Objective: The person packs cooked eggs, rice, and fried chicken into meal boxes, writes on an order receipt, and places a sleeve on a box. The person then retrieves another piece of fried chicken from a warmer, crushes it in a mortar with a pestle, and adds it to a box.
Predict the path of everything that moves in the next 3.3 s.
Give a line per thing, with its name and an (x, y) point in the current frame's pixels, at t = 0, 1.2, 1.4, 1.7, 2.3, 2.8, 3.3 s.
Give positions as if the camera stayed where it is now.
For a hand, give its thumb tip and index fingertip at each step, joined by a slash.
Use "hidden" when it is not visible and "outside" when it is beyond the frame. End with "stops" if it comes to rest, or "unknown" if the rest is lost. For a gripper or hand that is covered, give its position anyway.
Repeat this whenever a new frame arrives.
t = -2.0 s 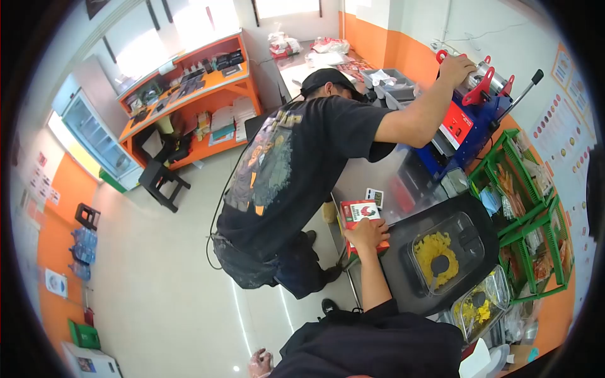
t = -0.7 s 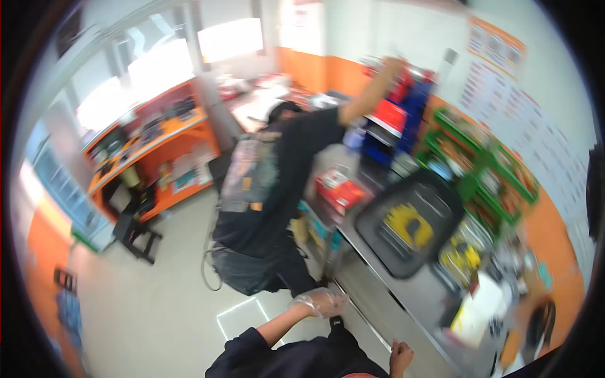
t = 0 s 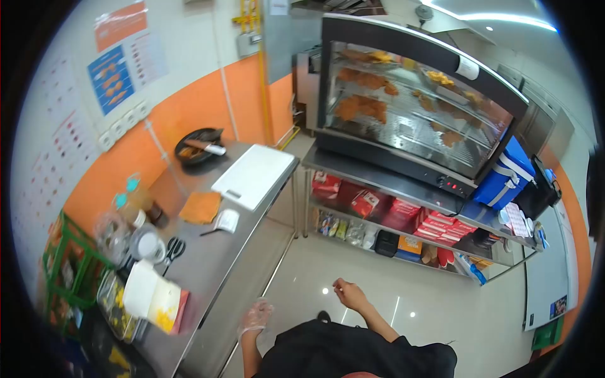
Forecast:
left hand: (270, 309)/(265, 303) (341, 184)/(335, 182) (345, 181)/(339, 180) (340, 187)/(336, 188) (310, 247)/(309, 249) (297, 308)/(299, 311) (357, 288)/(357, 288)
right hand: (335, 287)/(335, 287) (383, 227)/(381, 231) (396, 228)/(394, 232) (395, 247)/(395, 249) (364, 259)/(366, 263) (391, 278)/(392, 281) (439, 296)/(440, 300)

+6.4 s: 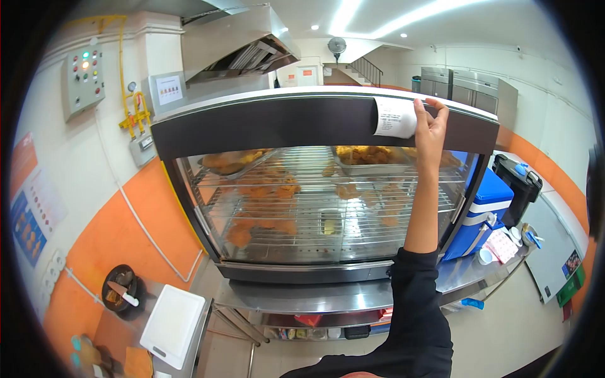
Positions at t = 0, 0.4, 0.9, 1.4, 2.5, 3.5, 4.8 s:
long printed order receipt: (396, 117) (328, 146) (79, 300) outside hidden hidden hidden
sliding glass warmer door: (392, 203) (392, 203) (392, 203) hidden hidden (398, 202) (336, 192)
left hand: outside/(223, 377) outside outside unknown
right hand: (414, 100)/(425, 100) (324, 152)/(327, 144) (66, 318)/(60, 311) outside outside (452, 219)/(458, 209) (446, 302)/(445, 298)

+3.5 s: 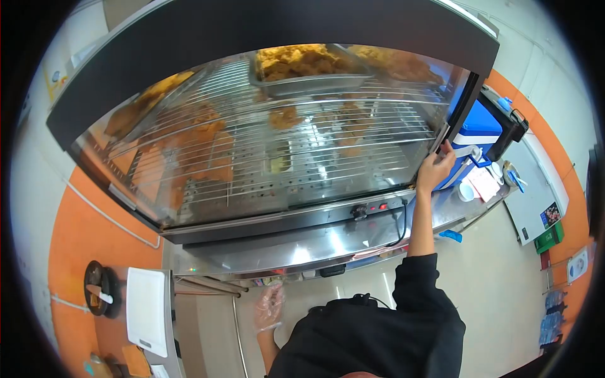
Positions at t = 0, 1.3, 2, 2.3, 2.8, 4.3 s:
sliding glass warmer door: (359, 128) (262, 123) (262, 123) (262, 123) (259, 145) (248, 140)
elongated fried chicken piece: hidden hidden (415, 123) (378, 156) (270, 239) hidden
left hand: (281, 293)/(279, 285) (408, 104)/(392, 96) (407, 139)/(410, 115) (364, 164)/(362, 150) (255, 256)/(265, 238) (379, 159)/(366, 147)
right hand: (433, 153)/(442, 141) (425, 250)/(425, 244) (410, 253)/(409, 247) (397, 242)/(394, 238) (311, 160)/(320, 155) (423, 240)/(420, 237)

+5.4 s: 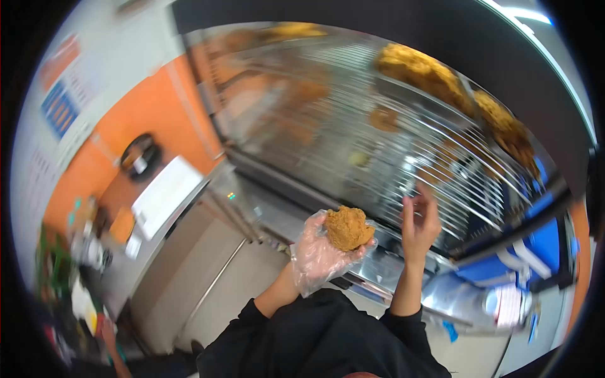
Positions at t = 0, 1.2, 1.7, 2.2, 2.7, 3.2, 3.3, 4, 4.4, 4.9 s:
short curled order receipt: (133, 247) (133, 247) (81, 300) (78, 343) (71, 344) (71, 344) (71, 344) (71, 344) (71, 344) hidden
round fried chicken piece: (348, 228) (131, 310) (127, 376) (100, 360) (87, 346) (78, 327) (77, 322) (81, 301) (81, 289) (79, 272)
left hand: (322, 211)/(361, 215) (122, 323)/(134, 295) outside/(125, 372) (101, 368)/(101, 360) (86, 353)/(87, 344) (74, 335)/(78, 323) (73, 330)/(77, 318) (77, 308)/(82, 296) (77, 295)/(82, 284) (74, 279)/(80, 267)
right hand: (406, 199)/(415, 187) (184, 216)/(185, 205) (82, 294)/(78, 293) (79, 340)/(76, 339) (79, 337)/(77, 338) (127, 276)/(127, 262) (128, 277)/(128, 267) (100, 303)/(99, 299) (109, 274)/(108, 266) (121, 247)/(121, 243)

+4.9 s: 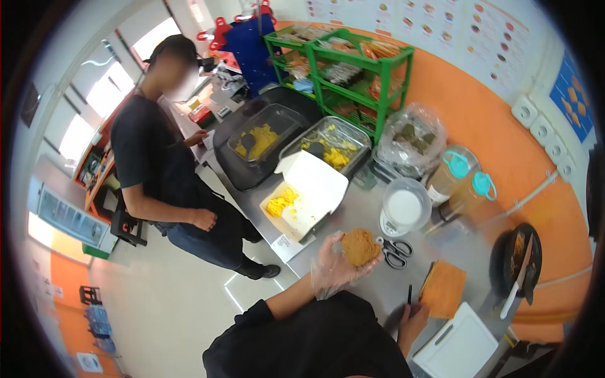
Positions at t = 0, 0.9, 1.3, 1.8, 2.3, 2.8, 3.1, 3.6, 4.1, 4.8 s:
round fried chicken piece: (360, 247) (496, 292) (498, 299) (454, 312) (444, 320) (492, 325) (517, 303) (531, 284) (533, 285) (526, 278)
white-handled kitchen knife: (517, 278) (521, 273) (518, 266) (515, 256) stops
dark stone pestle: (529, 283) (529, 283) (529, 283) (529, 283) (529, 283) (532, 284) (533, 285) (536, 286) (549, 277) (536, 271)
left hand: (341, 234)/(371, 240) (493, 272)/(493, 285) (490, 280)/(494, 288) (443, 292)/(452, 295) (433, 301)/(446, 305) (489, 300)/(489, 306) (518, 284)/(512, 297) (532, 274)/(518, 273) (529, 251)/(525, 260) (515, 242)/(518, 246)
right hand: (408, 305)/(414, 306) (507, 300)/(514, 303) (502, 282)/(506, 288) (479, 310)/(496, 297) (441, 335)/(447, 326) (525, 285)/(535, 280) (528, 285)/(530, 286) (539, 289)/(533, 291) (551, 280)/(552, 273) (538, 268)/(537, 265)

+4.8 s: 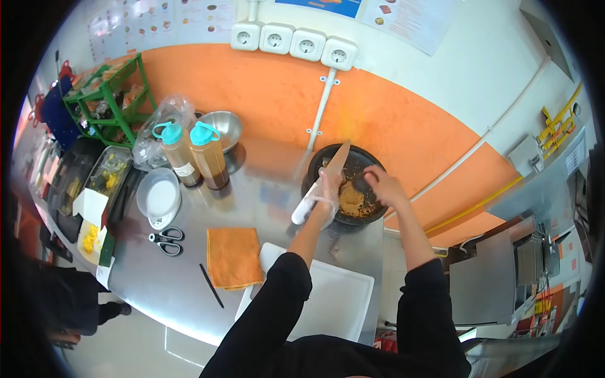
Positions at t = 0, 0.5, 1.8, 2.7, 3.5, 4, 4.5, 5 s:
round fried chicken piece: (351, 198) (353, 197) (370, 197) (371, 200) (371, 202) (371, 203) (372, 200) (382, 200)
white-handled kitchen knife: (321, 181) (321, 181) (321, 181) (321, 181) (366, 183) (410, 192) (393, 172) (441, 224)
dark stone pestle: (366, 182) (370, 167) (385, 186) (391, 184) (384, 178) stops
left hand: (314, 168)/(334, 170) (321, 172)/(333, 173) (361, 219)/(358, 180) (362, 212)/(364, 186) (353, 209)/(350, 194) (362, 210)/(360, 184) (361, 212)/(357, 184) (381, 212)/(381, 196)
right hand: (362, 179)/(363, 176) (368, 161)/(368, 158) (379, 190)/(380, 174) (386, 191)/(386, 178) (372, 194)/(364, 201) (388, 204)/(399, 208) (407, 203)/(408, 204) (469, 233)/(471, 237)

